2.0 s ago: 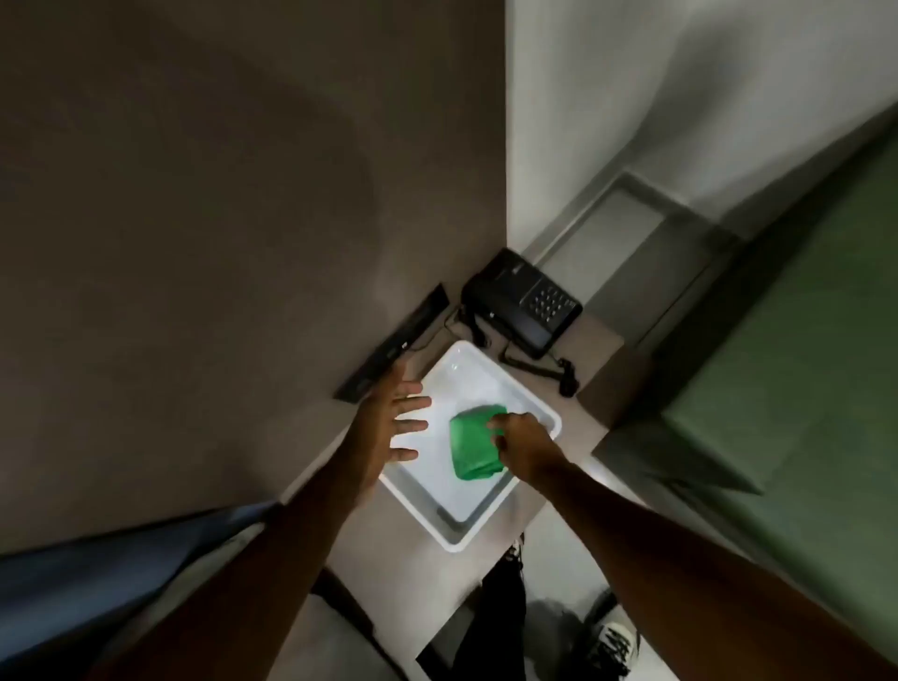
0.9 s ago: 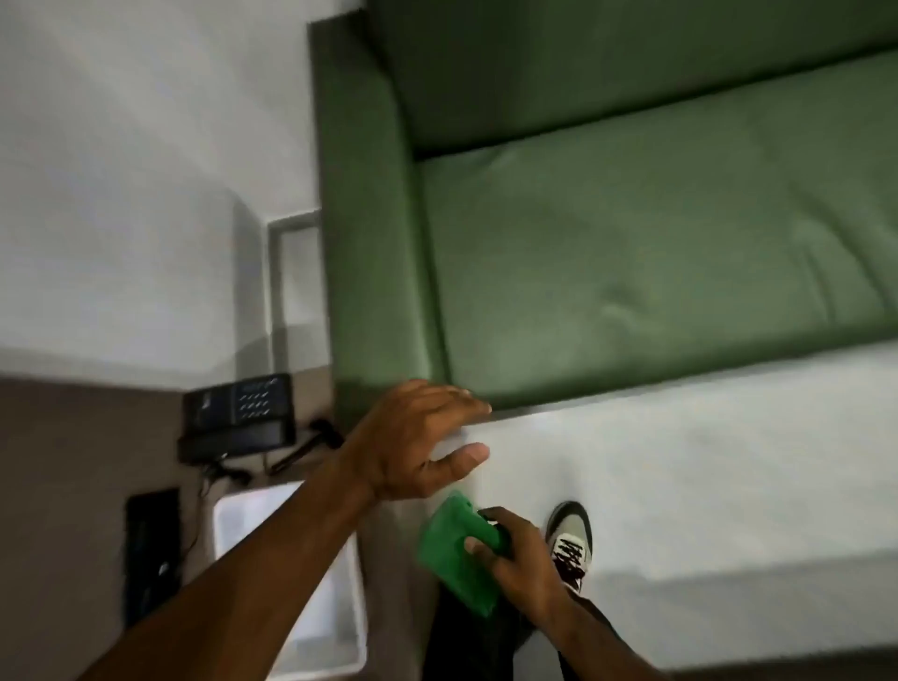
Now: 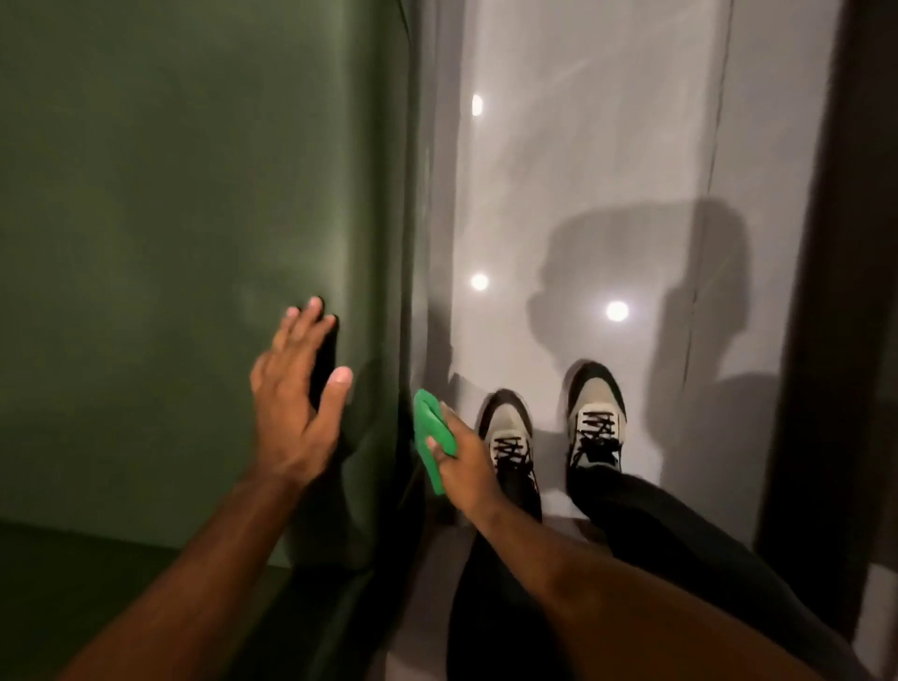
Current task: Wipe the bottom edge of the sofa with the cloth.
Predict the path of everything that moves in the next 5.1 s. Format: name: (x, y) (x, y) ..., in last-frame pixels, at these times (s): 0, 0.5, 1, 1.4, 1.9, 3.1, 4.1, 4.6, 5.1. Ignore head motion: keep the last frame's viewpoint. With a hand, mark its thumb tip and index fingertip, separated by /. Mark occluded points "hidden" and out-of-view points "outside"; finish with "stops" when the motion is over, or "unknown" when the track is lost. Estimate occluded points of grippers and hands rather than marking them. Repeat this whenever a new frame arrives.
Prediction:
green cloth: (432, 438) (417, 405) (431, 399) (438, 367) (438, 317) (441, 228) (440, 212) (445, 151) (441, 121)
left hand: (339, 361)/(327, 318) (342, 366)/(306, 314) (356, 331)/(307, 269) (364, 311)/(307, 228) (361, 214)/(319, 132) (367, 115)/(326, 17) (374, 112)/(327, 12) (386, 41)/outside outside
right hand: (427, 447)/(436, 410) (407, 424)/(418, 395) (412, 405)/(427, 386) (432, 372)/(436, 356) (429, 319)/(438, 307) (426, 226)/(445, 226) (423, 211)/(441, 205) (432, 156)/(444, 150) (426, 131)/(440, 125)

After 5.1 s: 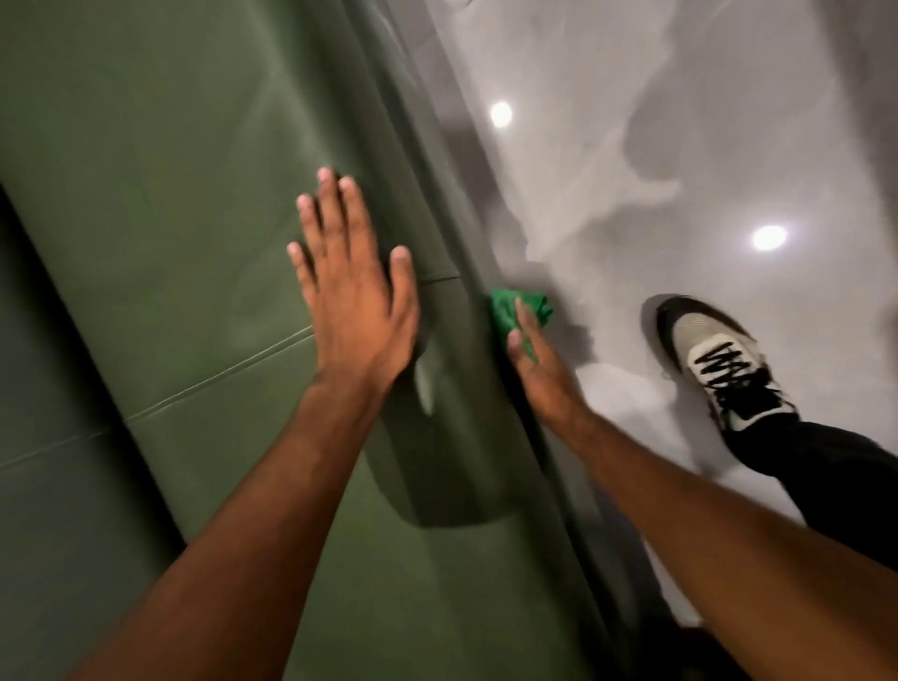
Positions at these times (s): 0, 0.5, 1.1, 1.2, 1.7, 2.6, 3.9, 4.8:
green cloth: (519, 313) (519, 299) (500, 236) (484, 214) (485, 198) (435, 95) outside outside
left hand: (393, 247)/(335, 182) (383, 221)/(324, 150) (361, 136)/(284, 54) (353, 110)/(274, 22) (332, 41)/outside outside outside outside
right hand: (510, 337)/(518, 307) (512, 319)/(518, 293) (482, 254)/(496, 232) (468, 237)/(480, 209) (467, 208)/(481, 193) (420, 115)/(436, 104) (382, 13)/(402, 0) outside

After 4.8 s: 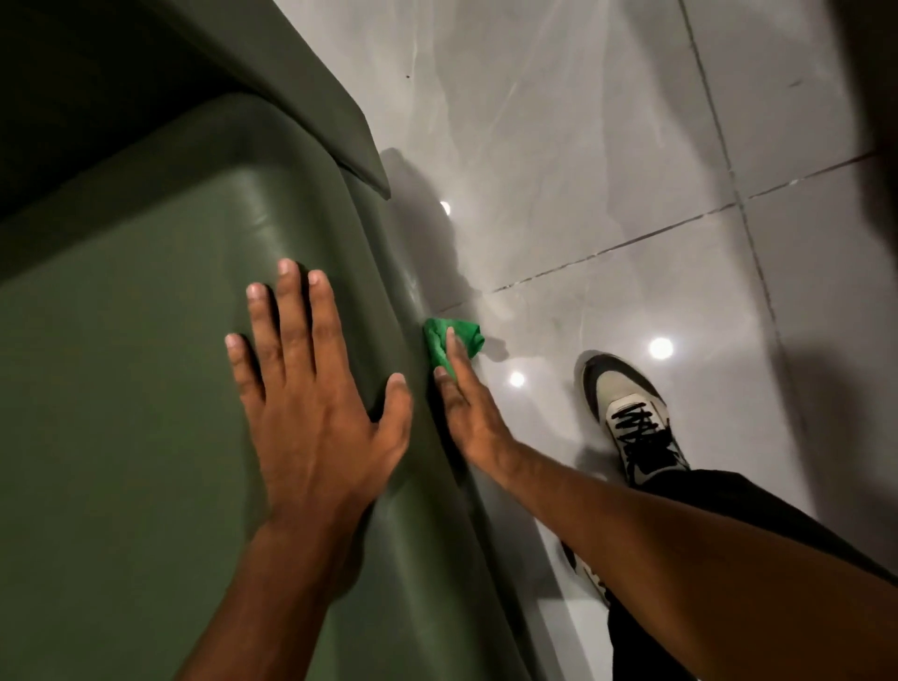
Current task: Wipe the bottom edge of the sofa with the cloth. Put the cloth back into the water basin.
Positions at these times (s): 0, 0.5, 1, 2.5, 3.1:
green cloth: (452, 340) (439, 301) (429, 272) outside outside
left hand: (390, 376)/(299, 276) (387, 374)/(284, 280) (368, 318)/(270, 225) unknown
right hand: (437, 374)/(449, 334) (427, 324)/(432, 289) (413, 288)/(422, 260) outside outside

